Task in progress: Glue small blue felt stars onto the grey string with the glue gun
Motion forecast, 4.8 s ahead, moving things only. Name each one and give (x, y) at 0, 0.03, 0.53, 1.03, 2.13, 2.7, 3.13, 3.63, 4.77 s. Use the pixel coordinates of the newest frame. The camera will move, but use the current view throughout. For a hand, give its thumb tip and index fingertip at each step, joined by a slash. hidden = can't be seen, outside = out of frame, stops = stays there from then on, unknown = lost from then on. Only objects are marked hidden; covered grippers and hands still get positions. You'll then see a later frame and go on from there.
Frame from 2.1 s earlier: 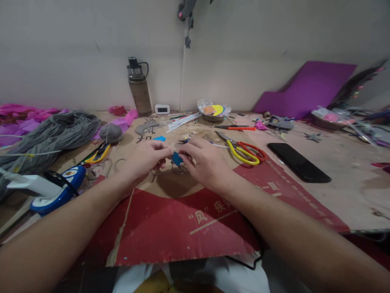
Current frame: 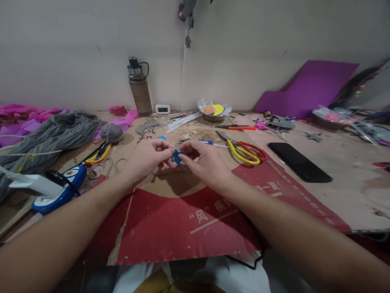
small blue felt star: (176, 157) (175, 156) (168, 146) (167, 145) (165, 143) (165, 142) (175, 147) (181, 148) (162, 138)
blue hot glue gun: (204, 142) (204, 142) (204, 142) (204, 136) (229, 123) (231, 124) (194, 122) (189, 124) (193, 126)
left hand: (177, 151)/(175, 153) (177, 151)/(175, 152) (166, 141)/(164, 144) (163, 141)/(162, 144) (161, 139)/(161, 141) (160, 139)/(162, 141) (171, 143)/(171, 145) (179, 147)/(178, 147) (160, 138)/(157, 140)
right hand: (181, 155)/(178, 152) (180, 155)/(178, 151) (205, 133)/(208, 139) (206, 147)/(209, 149) (220, 138)/(231, 126) (229, 138)/(236, 128) (185, 140)/(193, 133) (182, 142)/(190, 135) (192, 143)/(191, 126)

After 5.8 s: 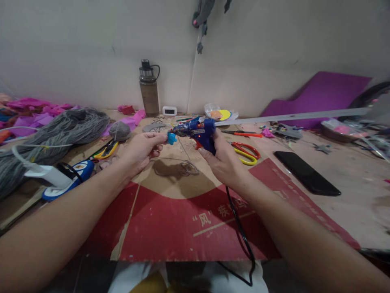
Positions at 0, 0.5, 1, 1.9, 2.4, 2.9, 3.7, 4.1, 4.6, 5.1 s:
small blue felt star: (171, 138) (171, 138) (170, 137) (168, 137) (171, 138) (164, 137) (167, 137) (179, 146) (173, 140) (167, 137)
blue hot glue gun: (200, 129) (200, 129) (201, 129) (201, 129) (201, 130) (209, 128) (205, 143) (200, 148) (205, 150) (203, 144)
left hand: (168, 138)/(166, 139) (168, 137)/(166, 139) (168, 137)/(165, 138) (169, 136)/(165, 137) (170, 137)/(165, 140) (162, 134)/(159, 136) (167, 133)/(164, 135) (178, 141)/(175, 145) (172, 137)/(170, 139) (166, 135)/(163, 136)
right hand: (199, 147)/(198, 127) (199, 147)/(198, 128) (200, 146)/(199, 129) (200, 147)/(198, 128) (201, 147)/(198, 129) (206, 143)/(207, 137) (204, 152)/(207, 152) (189, 146)/(193, 137) (206, 148)/(212, 149) unknown

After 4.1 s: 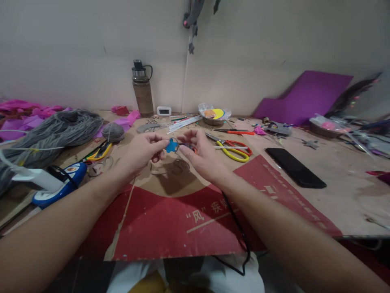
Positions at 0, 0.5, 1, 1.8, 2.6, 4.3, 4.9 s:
small blue felt star: (172, 146) (166, 140) (160, 137) (160, 137) (161, 139) (159, 137) (163, 138)
blue hot glue gun: (193, 147) (199, 149) (197, 143) (192, 129) (190, 132) hidden (192, 144)
left hand: (172, 140)/(169, 145) (165, 137)/(164, 139) (159, 135)/(157, 136) (159, 135)/(157, 137) (161, 135)/(158, 137) (158, 135)/(156, 137) (163, 136)/(162, 138)
right hand: (181, 146)/(185, 137) (200, 147)/(206, 148) unknown

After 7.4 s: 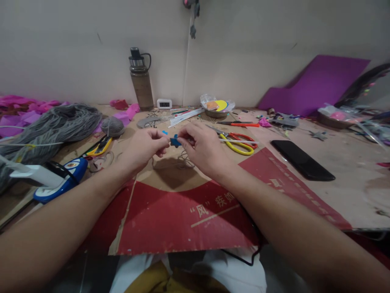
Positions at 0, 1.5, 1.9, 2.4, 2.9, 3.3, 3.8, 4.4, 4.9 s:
small blue felt star: (175, 142) (179, 145) (180, 146) (177, 148) (174, 135) (174, 131) (176, 131) (176, 134) (169, 136)
left hand: (172, 142)/(169, 145) (175, 146)/(174, 149) (179, 149)/(176, 152) (175, 151)/(173, 153) (172, 141)/(169, 142) (172, 138)/(169, 138) (174, 138)/(171, 138) (177, 140)/(175, 145) (173, 143)/(171, 146)
right hand: (181, 139)/(180, 142) (178, 145)/(178, 147) (179, 146)/(179, 150) (177, 146)/(178, 144) (180, 140)/(180, 142) (175, 137)/(183, 136) (175, 136)/(181, 139) (178, 139)/(182, 140) (176, 138)/(177, 138)

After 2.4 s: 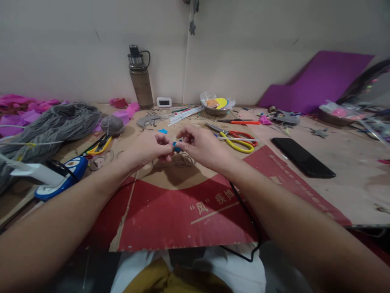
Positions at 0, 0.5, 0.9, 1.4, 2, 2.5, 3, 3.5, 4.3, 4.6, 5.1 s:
small blue felt star: (177, 146) (173, 133) (173, 129) (175, 129) (175, 132) (169, 135) (168, 132) (168, 131) (173, 146) (173, 149) (172, 143)
left hand: (175, 149)/(173, 152) (172, 139)/(168, 140) (172, 136)/(169, 136) (174, 136)/(170, 136) (177, 138)/(175, 143) (173, 141)/(171, 144) (172, 138)/(170, 140) (173, 136)/(169, 139) (176, 141)/(174, 145) (176, 145)/(174, 148) (175, 139)/(171, 143)
right hand: (177, 144)/(178, 142) (179, 138)/(179, 140) (175, 135)/(183, 134) (174, 134)/(181, 137) (178, 137)/(182, 138) (176, 136)/(176, 136) (175, 136)/(179, 139) (175, 136)/(179, 138) (179, 145)/(182, 147) (179, 146)/(181, 148) (178, 138)/(180, 138)

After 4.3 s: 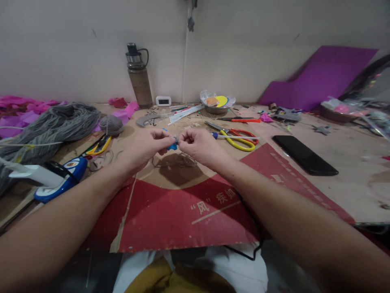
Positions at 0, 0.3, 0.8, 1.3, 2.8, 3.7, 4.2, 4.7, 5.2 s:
right hand: (179, 144)/(182, 146) (179, 146)/(180, 147) (178, 137)/(180, 137) (177, 137)/(178, 139) (181, 137)/(181, 140) (179, 141)/(175, 142) (181, 137)/(182, 139) (178, 137)/(179, 141) (177, 137)/(179, 141)

